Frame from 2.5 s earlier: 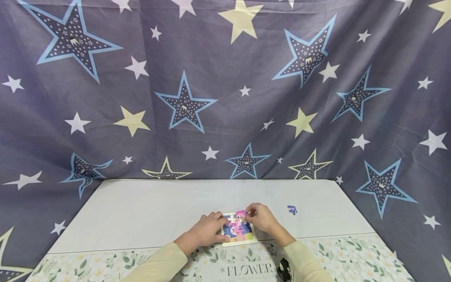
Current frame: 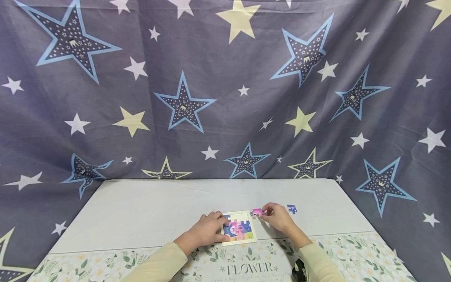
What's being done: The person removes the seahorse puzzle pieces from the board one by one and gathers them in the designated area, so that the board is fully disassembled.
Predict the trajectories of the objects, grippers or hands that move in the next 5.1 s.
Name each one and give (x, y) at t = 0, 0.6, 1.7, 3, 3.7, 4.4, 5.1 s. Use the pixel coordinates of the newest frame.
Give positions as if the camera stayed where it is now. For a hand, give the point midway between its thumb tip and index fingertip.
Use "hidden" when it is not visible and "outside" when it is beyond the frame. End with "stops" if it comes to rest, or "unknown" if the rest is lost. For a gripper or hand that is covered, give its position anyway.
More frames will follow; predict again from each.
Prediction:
pink seahorse head puzzle piece: (256, 212) (265, 211) (278, 210) stops
right hand: (257, 214) (264, 212) (278, 211) stops

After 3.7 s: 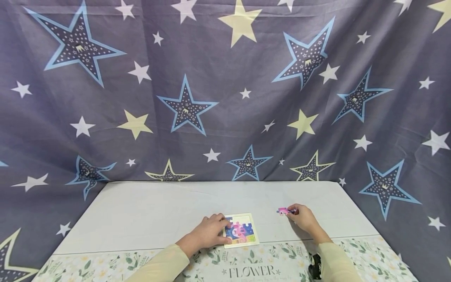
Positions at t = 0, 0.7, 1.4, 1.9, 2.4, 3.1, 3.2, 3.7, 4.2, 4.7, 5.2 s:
right hand: (283, 212) (282, 212) (282, 212) (280, 210) (269, 210) (253, 213) (251, 213) (240, 217) (231, 218) (227, 221) (228, 223)

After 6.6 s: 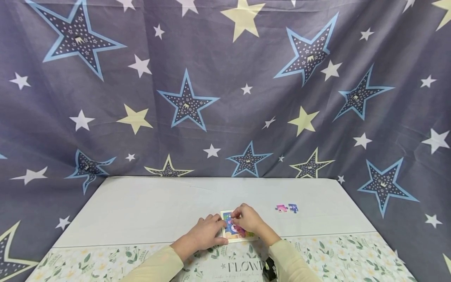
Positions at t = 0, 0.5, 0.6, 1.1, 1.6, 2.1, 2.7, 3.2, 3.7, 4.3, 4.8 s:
green and blue corner puzzle piece: (228, 215) (228, 215) (228, 215) (227, 215) (229, 214) (232, 213) (237, 212) (240, 210) (245, 208) (250, 209) (256, 210)
right hand: (227, 219) (228, 218) (228, 218) (227, 217) (229, 215) (232, 214) (237, 213) (241, 211) (246, 210) (250, 210) (255, 210)

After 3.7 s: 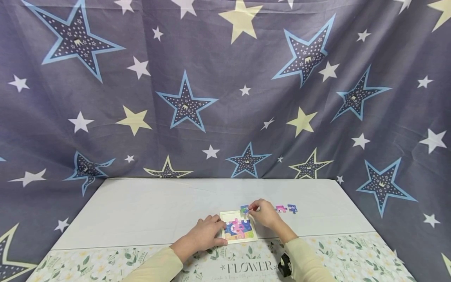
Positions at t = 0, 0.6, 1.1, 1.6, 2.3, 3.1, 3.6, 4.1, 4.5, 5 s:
green and blue corner puzzle piece: (245, 209) (250, 210) (255, 210) (259, 210) (264, 209) stops
right hand: (245, 210) (249, 211) (254, 211) (259, 211) (264, 210) stops

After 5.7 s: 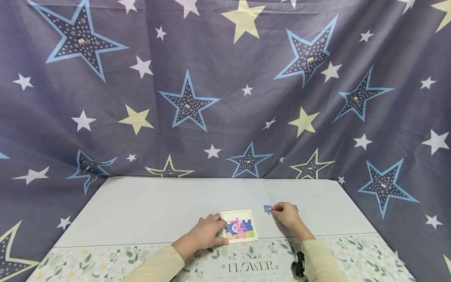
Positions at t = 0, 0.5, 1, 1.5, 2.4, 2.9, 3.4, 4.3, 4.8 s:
left hand: (225, 233) (224, 234) (224, 233) (225, 233) (228, 231) (234, 229) stops
right hand: (267, 210) (267, 210) (267, 210) (267, 211) (256, 216) (249, 220) (245, 221) stops

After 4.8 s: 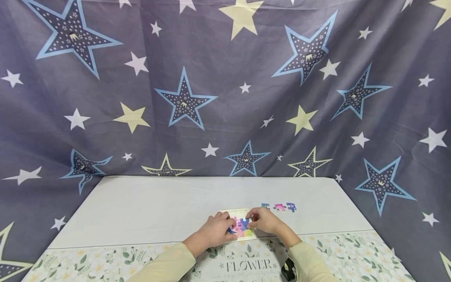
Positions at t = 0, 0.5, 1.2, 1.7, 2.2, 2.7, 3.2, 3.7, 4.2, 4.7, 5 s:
blue puzzle piece with pink tab: (244, 222) (244, 222) (244, 223) (244, 222) (244, 222) (246, 221) (251, 220) (257, 219) (264, 219) (268, 219) (270, 218)
right hand: (242, 221) (242, 221) (242, 221) (242, 221) (242, 221) (244, 220) (250, 218) (255, 218) (262, 218) (266, 218) (269, 218)

